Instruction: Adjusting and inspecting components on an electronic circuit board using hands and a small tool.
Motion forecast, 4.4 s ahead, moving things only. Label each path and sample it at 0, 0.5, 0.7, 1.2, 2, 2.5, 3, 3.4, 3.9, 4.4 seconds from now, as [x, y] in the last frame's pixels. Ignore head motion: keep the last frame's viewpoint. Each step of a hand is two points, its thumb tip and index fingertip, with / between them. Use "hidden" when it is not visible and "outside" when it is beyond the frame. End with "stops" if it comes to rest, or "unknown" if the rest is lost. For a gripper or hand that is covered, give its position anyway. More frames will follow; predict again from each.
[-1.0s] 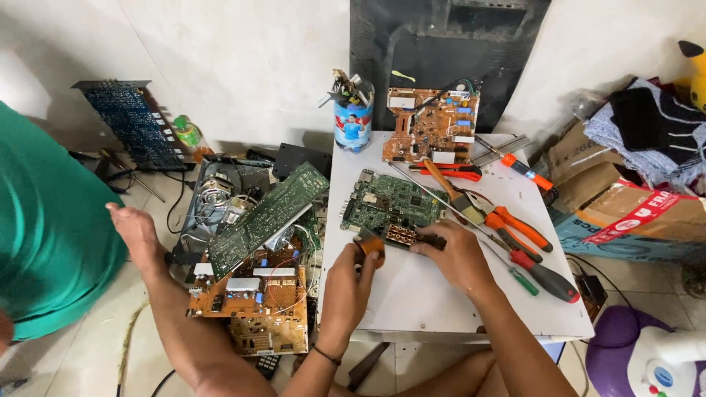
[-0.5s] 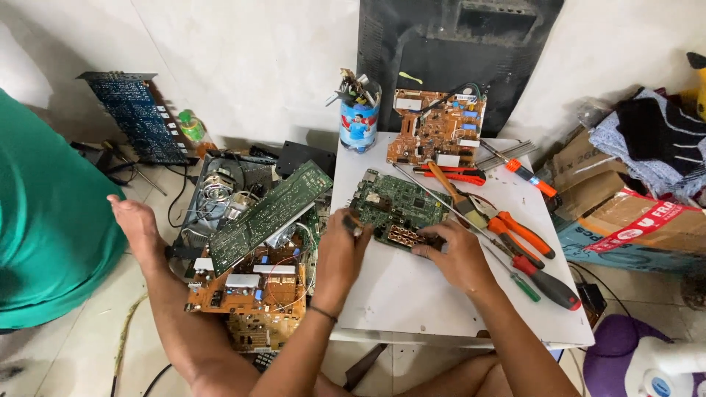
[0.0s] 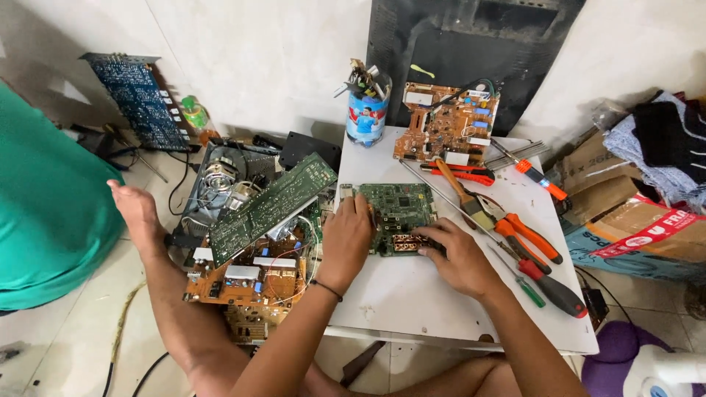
small orange and black tool: [371, 216] hidden hidden hidden [379, 197] [393, 189] [396, 191] [394, 191] [399, 196] [418, 195]
left hand: [365, 218]/[361, 202] [356, 229]/[353, 212] [351, 225]/[356, 209] [353, 220]/[358, 208] [377, 207]/[376, 180] [391, 194]/[391, 183] [393, 193]/[385, 173] [390, 199]/[381, 164] [398, 216]/[391, 169] [401, 233]/[386, 191]
right hand: [421, 248]/[412, 230] [420, 251]/[407, 231] [420, 251]/[407, 232] [417, 251]/[408, 232] [405, 248]/[400, 227] [405, 212]/[412, 180] [398, 197]/[403, 182] [391, 194]/[390, 191] [398, 199]/[400, 190] [412, 194]/[416, 186]

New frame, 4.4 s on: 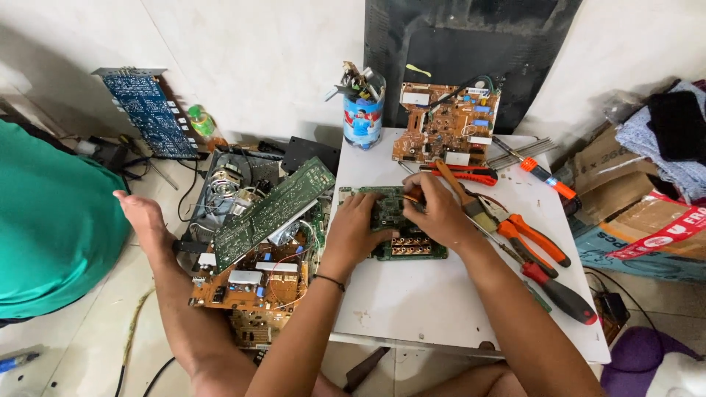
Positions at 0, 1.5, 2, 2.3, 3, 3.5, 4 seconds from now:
green circuit board with copper-colored connectors: [390, 223] [386, 223] [379, 244] [377, 259] [374, 262] [375, 268] [378, 266]
small orange and black tool: [411, 200] hidden [443, 279] [437, 271] [437, 258] [448, 245] [454, 229]
left hand: [396, 238]/[380, 196] [397, 234]/[387, 222] [392, 244]/[371, 227] [399, 249]/[370, 229] [395, 246]/[400, 225] [395, 253]/[409, 227] [395, 249]/[411, 225]
right hand: [405, 198]/[409, 190] [440, 271]/[446, 255] [432, 280]/[435, 258] [425, 276]/[432, 249] [422, 260]/[425, 258] [456, 223]/[436, 241] [467, 209]/[451, 228]

